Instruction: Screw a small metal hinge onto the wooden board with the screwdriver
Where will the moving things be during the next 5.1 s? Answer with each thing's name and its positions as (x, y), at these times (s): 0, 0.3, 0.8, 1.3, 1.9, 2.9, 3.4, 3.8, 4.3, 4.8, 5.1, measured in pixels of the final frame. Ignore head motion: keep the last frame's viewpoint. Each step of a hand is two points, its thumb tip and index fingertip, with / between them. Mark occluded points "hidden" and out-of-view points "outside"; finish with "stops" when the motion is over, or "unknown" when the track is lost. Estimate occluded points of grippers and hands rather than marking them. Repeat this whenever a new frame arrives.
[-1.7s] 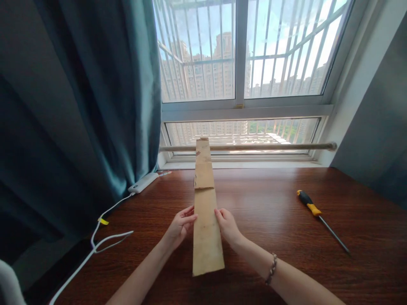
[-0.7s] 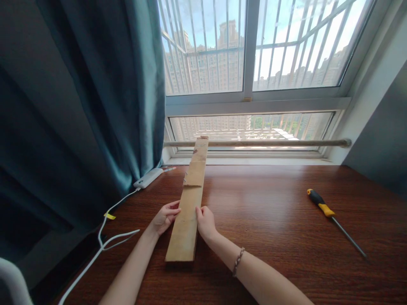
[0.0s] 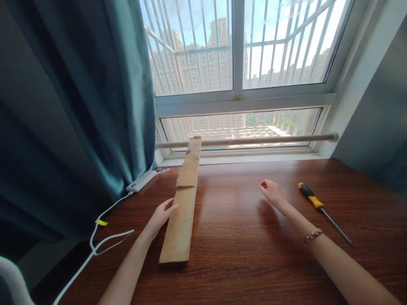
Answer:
long wooden board: (184, 197) (186, 195) (184, 196) (184, 196) (184, 198) (244, 197) (246, 199) (247, 199) (245, 198) stops
small square wood piece: (187, 175) (188, 175) (187, 175) (187, 175) (186, 176) (240, 176) (243, 178) (239, 173) (221, 182) stops
yellow and black screwdriver: (317, 203) (317, 203) (310, 187) (315, 206) (256, 208) (287, 205) (270, 205) (266, 203) (258, 187) (259, 161) (250, 161)
left hand: (180, 203)/(179, 198) (194, 205)/(171, 190) (192, 205)/(172, 190) (179, 187)/(172, 183) (181, 191)/(184, 186) (241, 193)/(238, 184) (244, 194)/(241, 185) (242, 186)/(237, 177) (233, 186)/(230, 181) (231, 186)/(227, 180) (231, 185)/(228, 179)
right hand: (260, 187)/(260, 187) (299, 189)/(306, 186) (312, 189)/(314, 187) (304, 190)/(308, 187) (250, 194)/(253, 193) (276, 186)/(279, 192) (258, 185)/(259, 185) (256, 183)/(257, 182) (259, 169)/(258, 172) (276, 148)/(270, 156) (258, 160)/(261, 160)

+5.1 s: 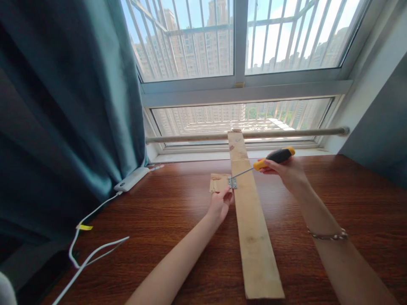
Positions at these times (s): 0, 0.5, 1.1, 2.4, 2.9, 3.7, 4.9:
yellow and black screwdriver: (259, 165) (256, 166) (257, 165) (254, 169) (261, 170) (256, 172) (253, 173)
right hand: (264, 160)/(267, 159) (260, 163)/(261, 161) (262, 160)/(263, 160) (256, 166)/(258, 166) (261, 161)/(262, 164) (255, 165)/(256, 167) (252, 170)/(256, 163)

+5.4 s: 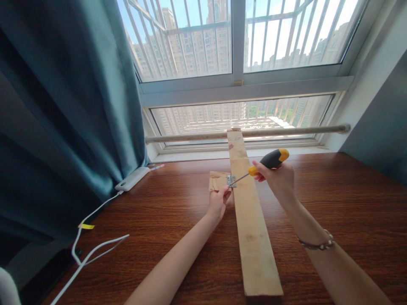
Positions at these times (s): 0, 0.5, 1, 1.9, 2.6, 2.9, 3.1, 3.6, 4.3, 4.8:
small square wood piece: (218, 180) (218, 181) (218, 181) (217, 181) (217, 182) (217, 182) (217, 181) (217, 181) (217, 183) (173, 202)
yellow and black screwdriver: (254, 170) (279, 174) (270, 189) stops
left hand: (229, 186)/(227, 181) (229, 186)/(226, 182) (229, 186)/(226, 182) (229, 186)/(227, 180) (229, 186)/(226, 181) (229, 186)/(227, 182) (229, 186)/(228, 183) (230, 186)/(229, 182) (224, 187)/(223, 183) (174, 203)/(169, 199)
right hand: (253, 162)/(257, 167) (273, 163)/(278, 169) (265, 180)/(271, 180) (230, 177)/(229, 176) (237, 164)/(237, 167) (236, 172)/(238, 173) (232, 187)/(231, 184) (232, 186)/(230, 186) (240, 174)/(243, 177) (193, 204)/(192, 201)

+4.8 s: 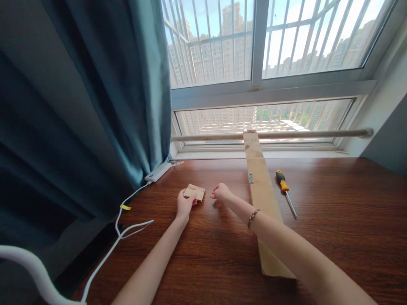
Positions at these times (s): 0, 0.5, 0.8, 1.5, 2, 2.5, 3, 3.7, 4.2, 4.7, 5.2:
yellow and black screwdriver: (284, 187) (284, 187) (284, 187) (285, 187) (287, 171) (281, 158) (285, 156) (278, 159) (277, 160) (273, 163) (273, 161)
left hand: (196, 193)/(192, 189) (188, 193)/(186, 194) (188, 194)/(187, 195) (242, 177)/(244, 181) (246, 173)/(249, 175) (247, 174)/(246, 174) stops

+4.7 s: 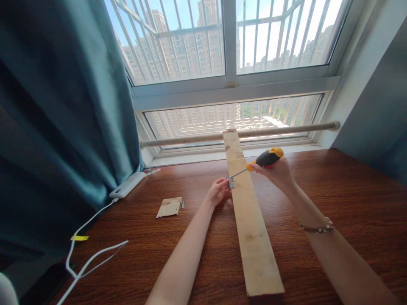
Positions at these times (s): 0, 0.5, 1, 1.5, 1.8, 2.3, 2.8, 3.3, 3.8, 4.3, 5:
yellow and black screwdriver: (252, 167) (251, 166) (250, 167) (252, 166) (251, 167) (257, 168) (251, 171) (250, 171) (253, 172) (281, 170) (264, 193)
right hand: (251, 165)/(260, 169) (253, 167)/(253, 161) (253, 170)/(252, 162) (252, 162)/(258, 148) (251, 164)/(256, 167) (258, 157)/(263, 166) (251, 164)/(259, 170) (255, 170)/(256, 161) (255, 170)/(256, 152) (273, 150)/(278, 154) (253, 182)/(260, 182)

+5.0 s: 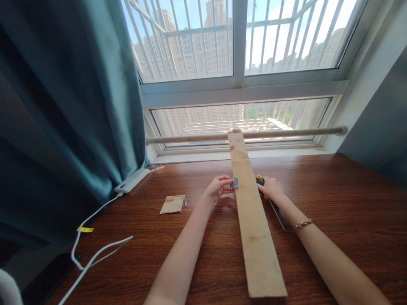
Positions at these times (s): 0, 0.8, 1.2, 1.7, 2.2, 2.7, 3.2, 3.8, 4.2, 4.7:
small metal hinge: (235, 183) (234, 182) (236, 181) (236, 184) (235, 184) (235, 184) (236, 181) (231, 206) (198, 240) (192, 243)
left hand: (233, 181)/(232, 181) (233, 180)/(231, 179) (234, 180)/(231, 181) (234, 181)/(229, 181) (234, 180)/(229, 181) (235, 179)/(230, 181) (237, 176)/(238, 178) (233, 201)/(229, 202) (207, 243)/(200, 246) (198, 244)/(197, 250)
right hand: (256, 183)/(264, 183) (236, 185)/(238, 186) (238, 180)/(240, 182) (247, 169)/(245, 172) (237, 176)/(234, 177) (236, 177)/(236, 179) (237, 174)/(238, 176) (228, 194)/(234, 198) (207, 236)/(208, 236) (201, 238)/(204, 247)

